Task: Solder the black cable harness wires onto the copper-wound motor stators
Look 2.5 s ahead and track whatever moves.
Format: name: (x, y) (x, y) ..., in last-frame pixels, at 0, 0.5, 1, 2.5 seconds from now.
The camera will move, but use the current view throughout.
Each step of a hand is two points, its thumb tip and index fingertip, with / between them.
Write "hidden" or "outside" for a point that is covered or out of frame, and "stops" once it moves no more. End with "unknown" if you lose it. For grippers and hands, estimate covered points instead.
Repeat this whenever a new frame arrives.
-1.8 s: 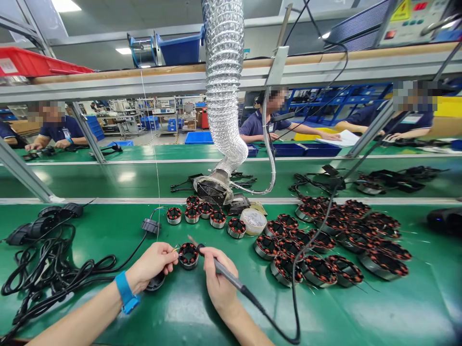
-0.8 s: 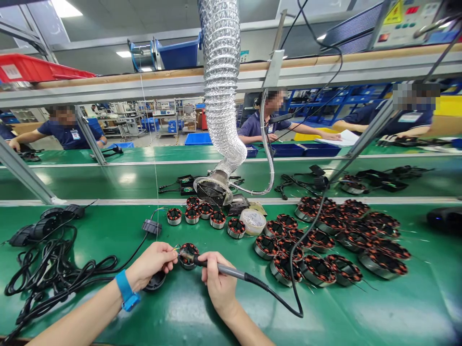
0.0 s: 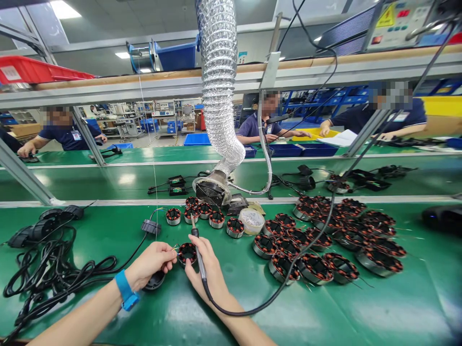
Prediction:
soldering iron: (200, 258) (199, 252) stops
black cable harness with round cap: (153, 280) (150, 272) (149, 266) (153, 260)
left hand: (184, 252)/(175, 261) (183, 249)/(173, 255) (179, 252)/(168, 255) (185, 236)/(177, 246)

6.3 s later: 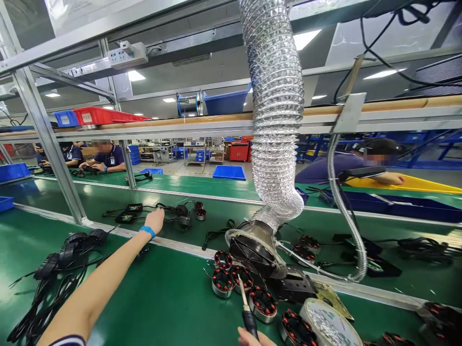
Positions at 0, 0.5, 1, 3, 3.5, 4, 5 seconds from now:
soldering iron: hidden hidden (230, 333) outside outside outside (240, 343)
copper-wound stator: (222, 283) (222, 283) (222, 283) outside outside outside outside
black cable harness with round cap: (182, 215) (126, 218) stops
black cable harness with round cap: hidden hidden (51, 261) hidden hidden outside outside
black cable harness with round cap: hidden hidden (33, 276) hidden hidden outside outside
left hand: (160, 220)/(162, 213) (142, 252)/(143, 250) (101, 253)/(83, 259) unknown

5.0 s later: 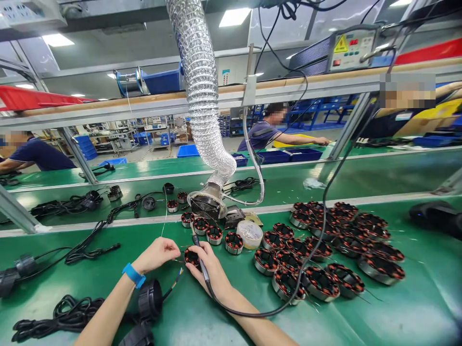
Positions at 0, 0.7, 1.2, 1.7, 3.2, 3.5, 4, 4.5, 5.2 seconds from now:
soldering iron: (201, 259) (203, 258) (203, 259) (205, 260) (198, 258) (199, 260) (190, 264) (192, 261) (194, 263)
copper-wound stator: (193, 258) (194, 260) (195, 261) (195, 259) (188, 265) (189, 265) (183, 267) (185, 267) (187, 265)
black cable harness with round cap: (149, 300) (149, 300) (149, 300) (149, 300) (145, 281) (147, 280) (151, 286) stops
left hand: (182, 252)/(180, 258) (185, 254)/(183, 261) (183, 264)/(181, 269) (181, 241)/(180, 259) (181, 254)/(179, 258) (179, 256)/(178, 259) (176, 271)/(186, 270) (179, 268)/(181, 271) (180, 267)/(180, 272)
right hand: (191, 265)/(188, 251) (194, 269)/(189, 252) (193, 269)/(189, 251) (193, 267)/(190, 250) (184, 253)/(185, 244) (182, 254)/(185, 244) (178, 263)/(174, 252) (180, 263)/(177, 250) (185, 260)/(181, 253)

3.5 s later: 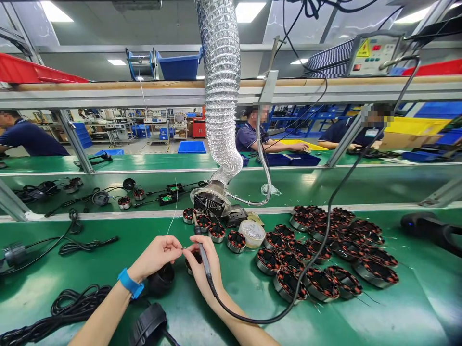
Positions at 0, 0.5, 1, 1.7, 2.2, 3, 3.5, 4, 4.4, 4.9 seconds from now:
soldering iron: (204, 258) (195, 261) (197, 258) (199, 260) (205, 257) (226, 256) (224, 257) (229, 255) (226, 256) (206, 257)
black cable harness with round cap: (160, 279) (163, 287) (164, 288) (163, 289) (163, 284) (163, 275) stops
left hand: (184, 252)/(182, 255) (180, 267)/(190, 267) (182, 264)/(184, 267) (184, 263)/(183, 268) (188, 258)/(185, 264) (183, 247)/(179, 254) stops
right hand: (187, 250)/(190, 240) (182, 259)/(179, 248) (184, 260)/(182, 246) (189, 257)/(186, 249) (193, 253)/(191, 247) (214, 242)/(202, 250) (211, 243)/(200, 252) (217, 240)/(204, 249) (215, 241)/(203, 249) (194, 246)/(189, 234)

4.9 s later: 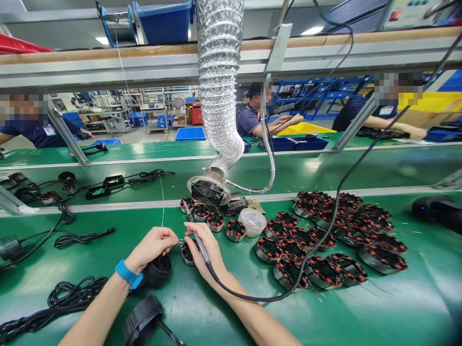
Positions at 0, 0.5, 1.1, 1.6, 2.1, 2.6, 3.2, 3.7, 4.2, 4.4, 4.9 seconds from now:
soldering iron: (202, 248) (195, 246) (198, 247) (198, 242) (201, 245) (223, 259) (223, 251) (226, 250) (224, 251) (213, 254) (196, 247)
right hand: (190, 237)/(183, 226) (187, 240)/(177, 229) (187, 244)/(181, 232) (186, 243)/(183, 229) (189, 240)/(186, 229) (208, 241)/(195, 252) (210, 236)/(197, 248) (213, 234)/(200, 245) (210, 235)/(198, 244) (199, 238)/(191, 238) (185, 243)/(181, 227)

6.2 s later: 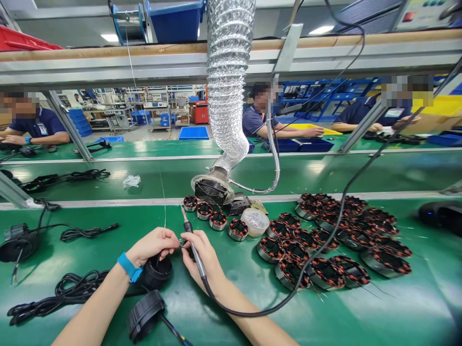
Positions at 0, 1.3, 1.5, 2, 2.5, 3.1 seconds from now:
soldering iron: (195, 252) (203, 250) (218, 253) (230, 261) (229, 258) (229, 255)
right hand: (189, 249)/(180, 236) (189, 254)/(191, 230) (205, 241)/(201, 233) (215, 246)/(202, 254) (214, 244)/(202, 252) (213, 239)/(204, 241)

